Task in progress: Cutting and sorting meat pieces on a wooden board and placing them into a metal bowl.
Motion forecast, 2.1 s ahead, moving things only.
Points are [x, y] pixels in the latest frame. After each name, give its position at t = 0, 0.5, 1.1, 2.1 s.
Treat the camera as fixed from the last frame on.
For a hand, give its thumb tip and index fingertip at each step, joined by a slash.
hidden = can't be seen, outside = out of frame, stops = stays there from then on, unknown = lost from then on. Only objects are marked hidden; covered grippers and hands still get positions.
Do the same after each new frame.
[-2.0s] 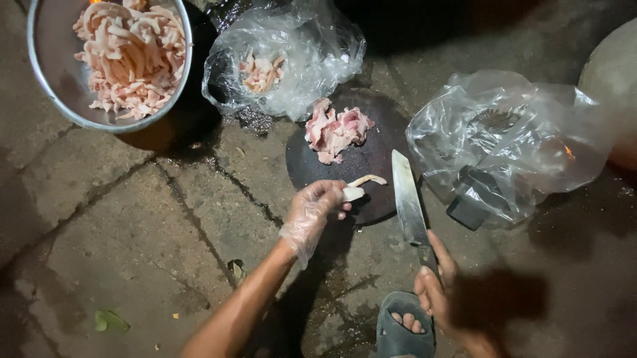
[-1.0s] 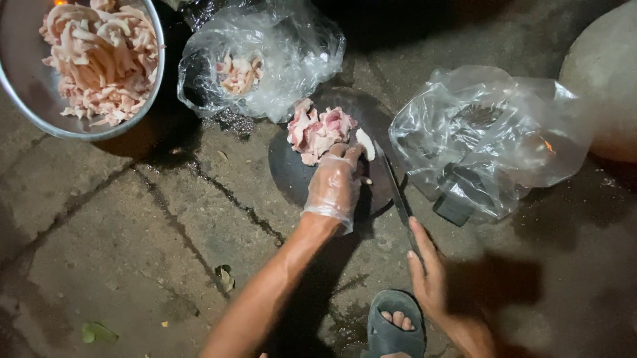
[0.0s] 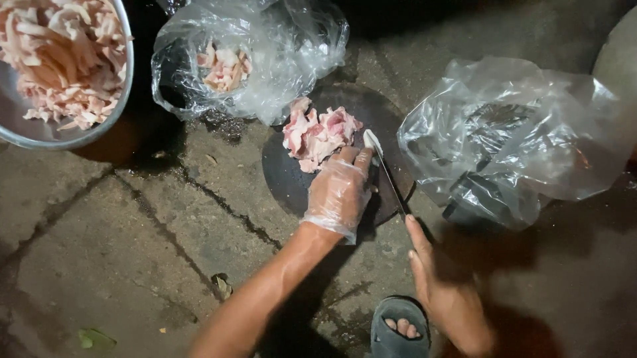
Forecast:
kitchen knife: [394, 189] [393, 195] [380, 193] [436, 198]
long pale strip of meat: [372, 143] [375, 146] [359, 142] [384, 169]
left hand: [362, 184]/[368, 147] [355, 183]/[368, 145] [355, 160]/[349, 136] [269, 111]/[264, 89]
right hand: [412, 256]/[413, 218] [409, 268]/[412, 226] [406, 251]/[401, 210] [441, 271]/[455, 230]

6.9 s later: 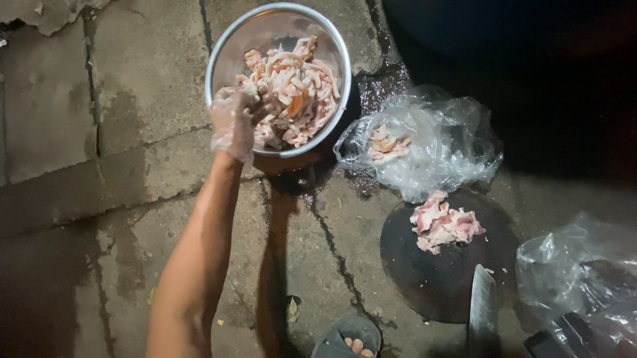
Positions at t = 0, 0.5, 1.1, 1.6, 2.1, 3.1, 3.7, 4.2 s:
kitchen knife: hidden hidden [490, 327] [477, 338] [492, 342] [459, 306] [471, 315] [497, 332]
small white chunk of fatty meat: [249, 89] [345, 169] [475, 283] [459, 278] [463, 283] [455, 268] [462, 274] [466, 282]
left hand: [249, 97]/[243, 95] [344, 176]/[339, 157] [464, 290]/[473, 279] [434, 300]/[427, 277] [445, 293]/[453, 282] [442, 288]/[450, 277] [449, 288]/[457, 269] [443, 299]/[442, 284]

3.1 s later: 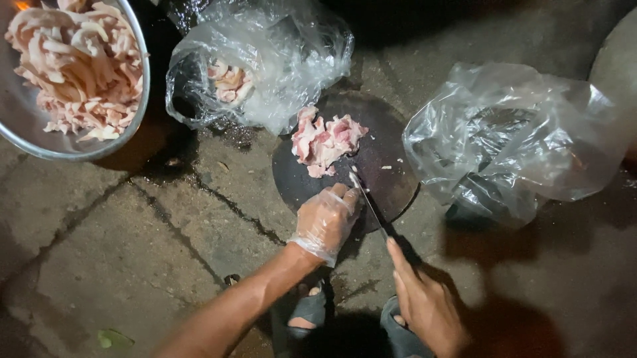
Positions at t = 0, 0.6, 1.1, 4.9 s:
kitchen knife: [374, 213] [384, 217] [418, 216] hidden
small white chunk of fatty meat: [355, 180] [361, 183] [367, 189] hidden
left hand: [350, 205]/[354, 191] [354, 203]/[354, 181] [353, 216]/[346, 202] [234, 90]/[237, 91]
right hand: [396, 279]/[395, 239] [401, 287]/[405, 242] [434, 288]/[432, 301] unknown

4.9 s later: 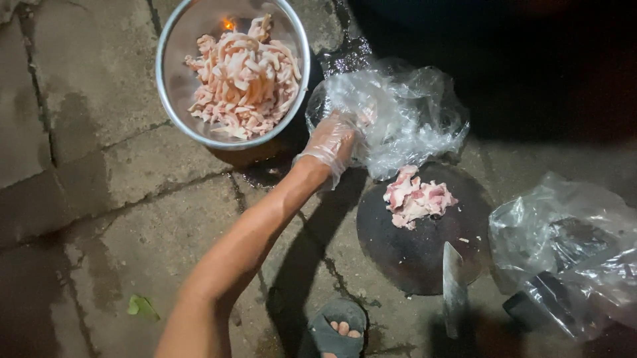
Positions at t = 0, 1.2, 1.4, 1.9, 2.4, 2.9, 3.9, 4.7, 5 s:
kitchen knife: hidden [461, 299] [463, 294] [448, 288] [442, 284] [434, 282] [455, 301] [447, 287] [443, 288]
short pale strip of meat: hidden [432, 241] [435, 236] [443, 235] [442, 234] [441, 238] [453, 244] [448, 245] [444, 243]
left hand: [357, 138]/[356, 139] [422, 248]/[421, 244] [425, 277]/[417, 269] [430, 251]/[439, 238] [430, 251]/[440, 240] [428, 246]/[436, 240] [442, 257]/[450, 245] [433, 259]/[445, 246] [432, 256]/[440, 244]

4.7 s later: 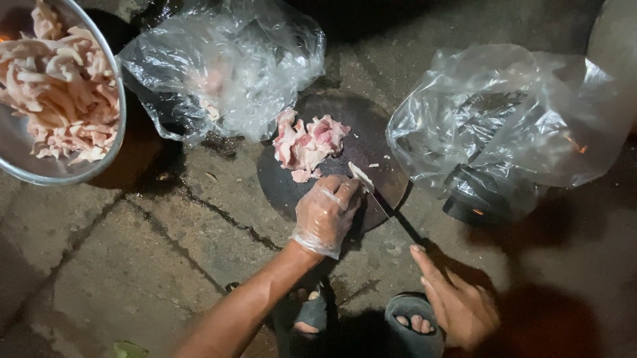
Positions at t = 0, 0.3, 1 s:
kitchen knife: [389, 214] [388, 215] [374, 197]
left hand: [353, 198]/[357, 181] [352, 195]/[353, 180] [341, 189]/[348, 175]
right hand: [424, 286]/[419, 244] [423, 281]/[416, 245] [413, 273]/[403, 228]

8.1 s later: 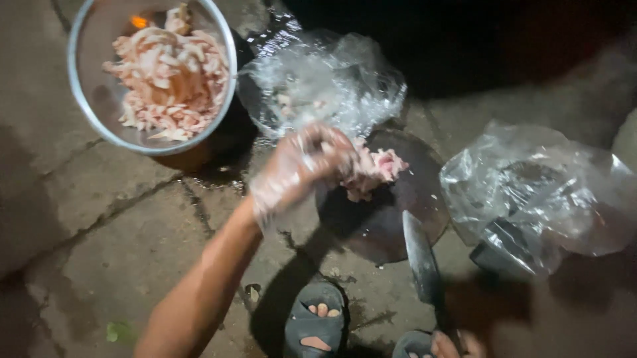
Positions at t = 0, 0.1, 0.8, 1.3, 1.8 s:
kitchen knife: hidden [434, 262] [441, 267] [438, 274] [431, 288]
handful of pink meat scraps: [356, 169] [386, 198] [393, 201] stops
left hand: [345, 157]/[345, 151] [373, 196]/[373, 183] [395, 242]/[422, 227] [405, 249]/[419, 222] [406, 232]/[407, 230]

